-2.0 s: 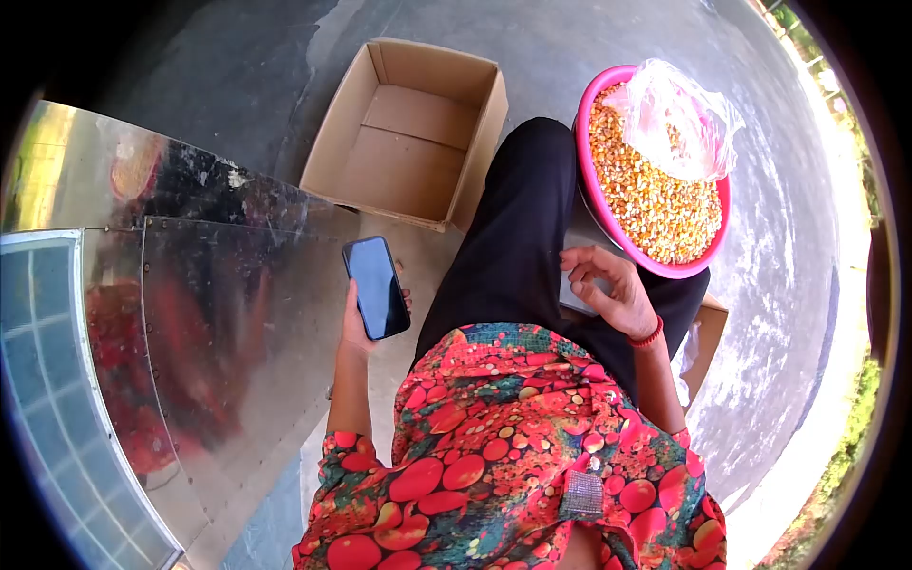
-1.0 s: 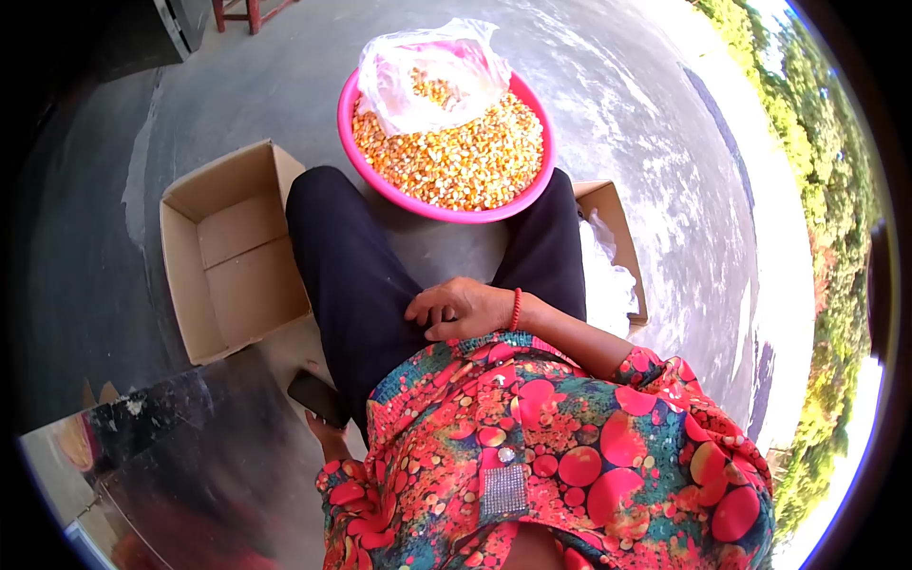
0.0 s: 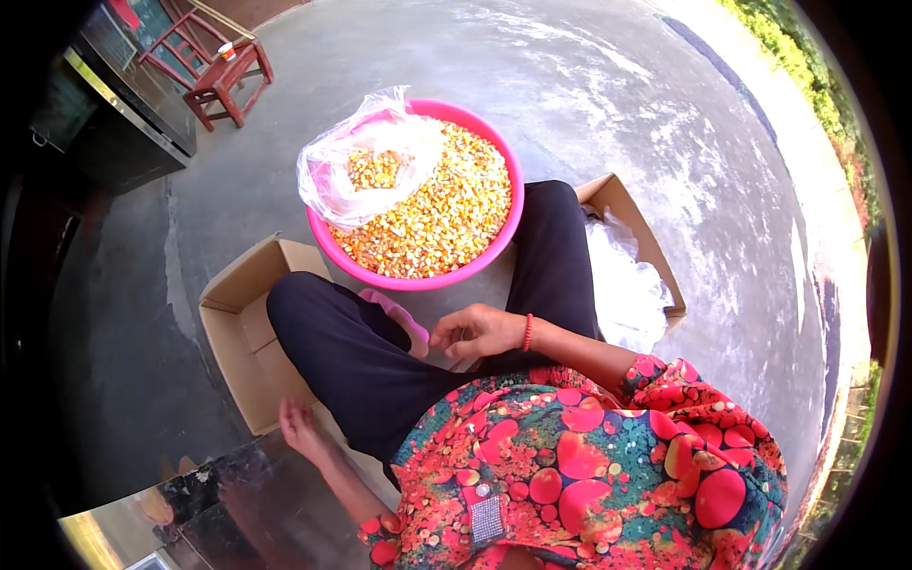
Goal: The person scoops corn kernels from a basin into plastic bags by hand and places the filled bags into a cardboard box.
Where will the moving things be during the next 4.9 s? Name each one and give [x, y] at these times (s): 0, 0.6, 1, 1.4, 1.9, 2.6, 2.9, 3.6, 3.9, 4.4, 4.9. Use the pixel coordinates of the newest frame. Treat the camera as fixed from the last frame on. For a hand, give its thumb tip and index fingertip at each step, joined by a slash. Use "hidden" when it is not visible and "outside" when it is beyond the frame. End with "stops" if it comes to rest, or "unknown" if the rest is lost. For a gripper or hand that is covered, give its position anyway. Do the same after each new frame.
clear plastic bag with corn kernels: [370, 162] [363, 161] [358, 155] [366, 153] [378, 158] [350, 190] [364, 165] [362, 187] [376, 182] [367, 182] [364, 179]
left hand: [292, 408]/[287, 400] [337, 193]/[324, 182] [311, 206]/[313, 187] [306, 170]/[317, 160] [327, 159]/[328, 143] [308, 195]/[305, 183] [322, 197]/[319, 181] [313, 199]/[319, 188] [320, 193]/[324, 182] [305, 192]/[315, 183] [307, 182]/[317, 185]
right hand: [452, 358]/[439, 351] [421, 154]/[420, 142] [439, 129]/[431, 122] [422, 172]/[424, 163] [458, 109]/[450, 120] [337, 171]/[333, 180] [359, 132]/[357, 94] [401, 212]/[378, 199] [441, 103]/[436, 105] [432, 145]/[425, 153] [445, 72]/[440, 83]

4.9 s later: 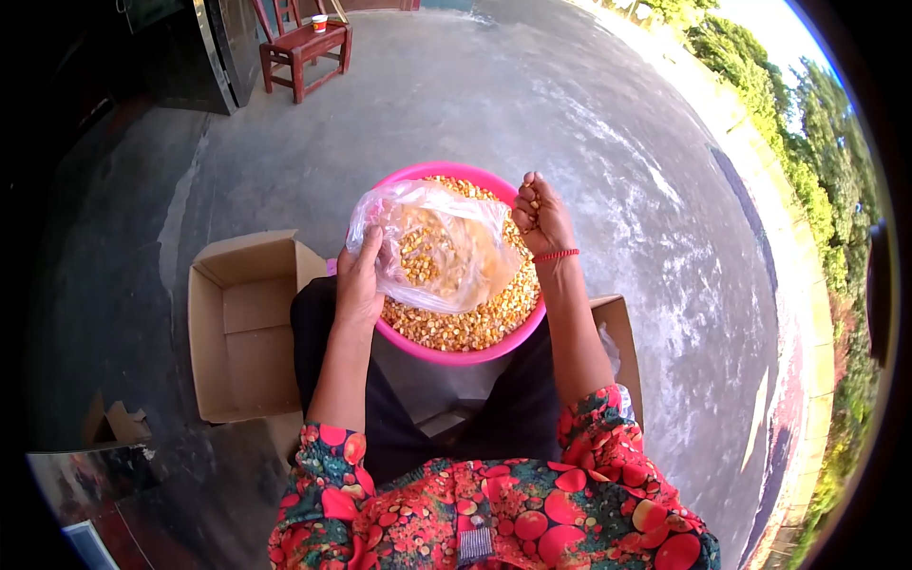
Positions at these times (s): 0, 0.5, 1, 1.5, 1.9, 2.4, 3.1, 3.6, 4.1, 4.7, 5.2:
right hand: [538, 172]/[530, 181] [412, 216]/[406, 224] [500, 217]/[502, 205] [486, 236]/[480, 231] [541, 182]/[535, 193] [436, 179]/[431, 198] [496, 228]/[501, 218] [497, 228]/[496, 232] [478, 163]/[470, 184] [511, 173]/[502, 173] [482, 252]/[480, 237]

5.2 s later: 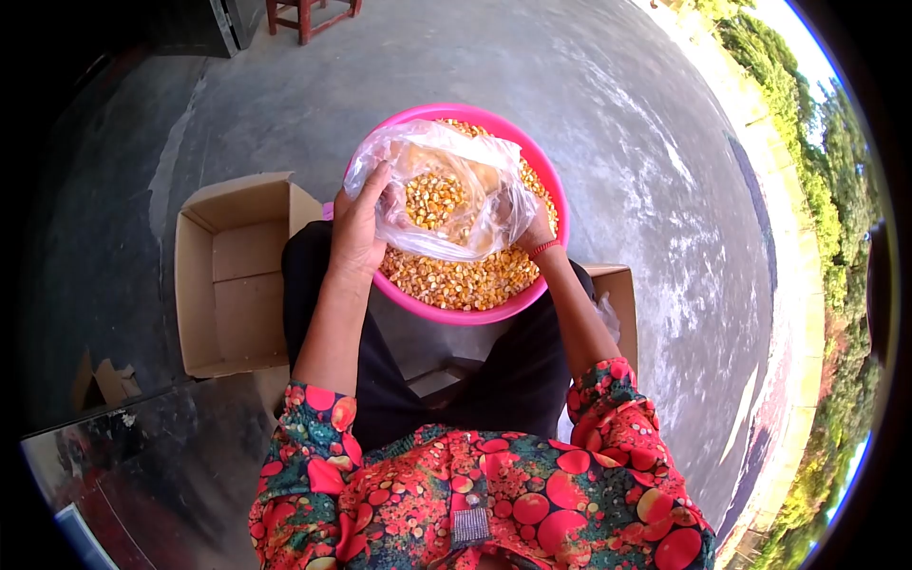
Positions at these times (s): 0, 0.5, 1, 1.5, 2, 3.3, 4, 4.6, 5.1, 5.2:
right hand: [493, 204]/[492, 188] [554, 141]/[543, 149] [445, 116]/[432, 135] [513, 126]/[499, 143] [488, 205]/[492, 184] [515, 104]/[495, 112] [520, 154]/[517, 147] [488, 206]/[491, 200] [564, 110]/[555, 129] [537, 96]/[528, 118]

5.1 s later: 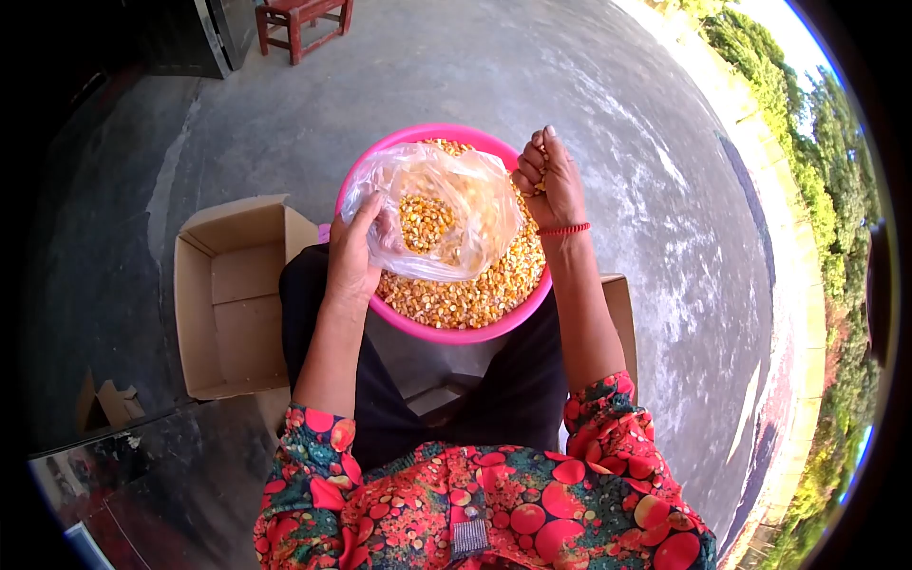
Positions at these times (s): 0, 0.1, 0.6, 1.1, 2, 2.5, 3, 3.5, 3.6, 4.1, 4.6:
clear plastic bag with corn kernels: [430, 212] [429, 213] [422, 212] [430, 212] [428, 213] [415, 214] [427, 213] [426, 214] [426, 214] [410, 216] [423, 215]
right hand: [549, 128]/[540, 147] [521, 116]/[513, 139] [491, 131]/[477, 153] [483, 214]/[482, 202] [520, 117]/[508, 133] [452, 158]/[448, 178] [484, 208]/[486, 192] [503, 193]/[496, 197] [522, 175]/[512, 184] [449, 133]/[433, 153] [527, 145]/[512, 152]

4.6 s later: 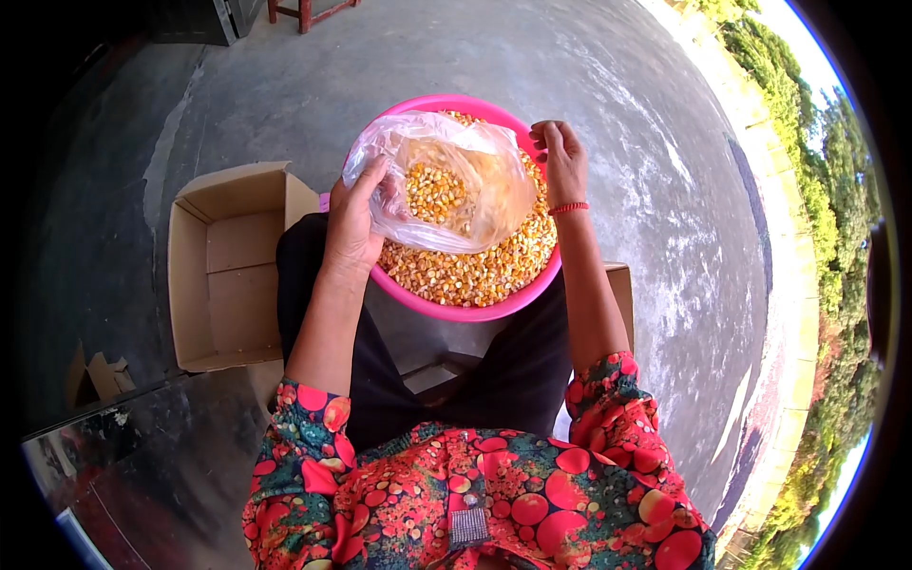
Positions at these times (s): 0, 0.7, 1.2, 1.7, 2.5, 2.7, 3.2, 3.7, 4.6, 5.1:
clear plastic bag with corn kernels: [437, 184] [439, 183] [440, 182] [428, 183] [467, 141] [456, 159] [479, 209] [471, 252] [477, 235] [466, 149]
left hand: [382, 161]/[385, 160] [382, 160]/[386, 161] [386, 161]/[390, 158] [378, 162]/[384, 158] [343, 66]/[361, 74] [388, 69]/[408, 76] [486, 181]/[479, 160] [442, 261]/[438, 206] [457, 235]/[462, 225] [391, 106]/[413, 112]
right hand: [547, 122]/[531, 129] [494, 192]/[493, 183] [558, 100]/[542, 102] [483, 149]/[486, 125] [605, 84]/[584, 64] [538, 129]/[519, 97] [496, 176]/[484, 173] [538, 217]/[519, 207] [528, 203]/[512, 219] [543, 78]/[529, 86]

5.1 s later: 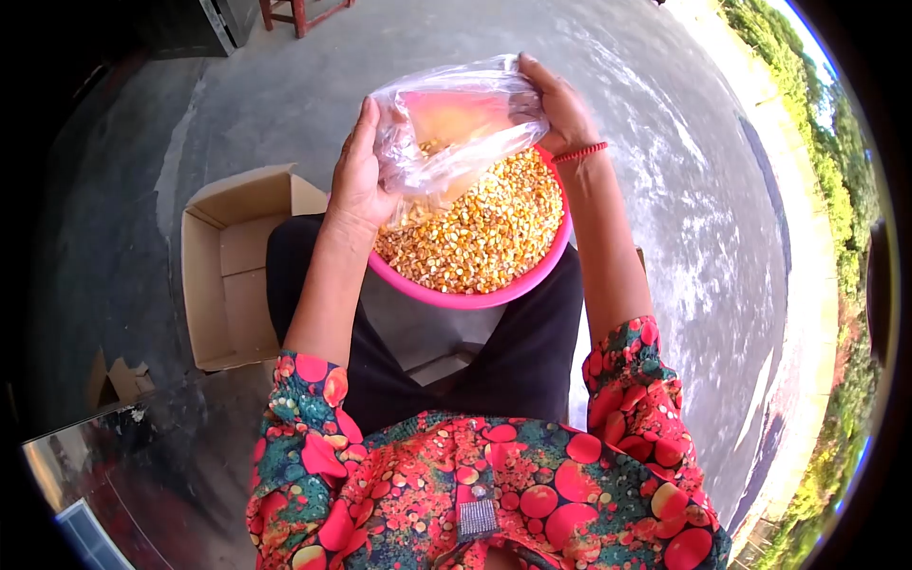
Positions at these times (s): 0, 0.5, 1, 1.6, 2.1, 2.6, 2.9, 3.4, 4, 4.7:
clear plastic bag with corn kernels: [449, 135] [402, 172] [415, 179] [422, 172] [414, 171] [412, 161] [412, 160] [423, 157] [420, 159] [399, 163]
left hand: [368, 101]/[391, 104] [337, 141]/[369, 135] [341, 148]/[377, 140] [345, 146]/[379, 125] [344, 142]/[374, 123] [355, 144]/[386, 134] [348, 146]/[373, 137] [350, 144]/[374, 133] [344, 144]/[371, 129] [335, 146]/[362, 130]
right hand: [521, 58]/[508, 68] [470, 193]/[447, 157] [466, 216]/[464, 212] [489, 182]/[485, 167] [522, 120]/[510, 127] [425, 109]/[415, 115] [455, 124]/[439, 129] [475, 178]/[477, 164] [509, 144]/[498, 157] [414, 106]/[398, 124]

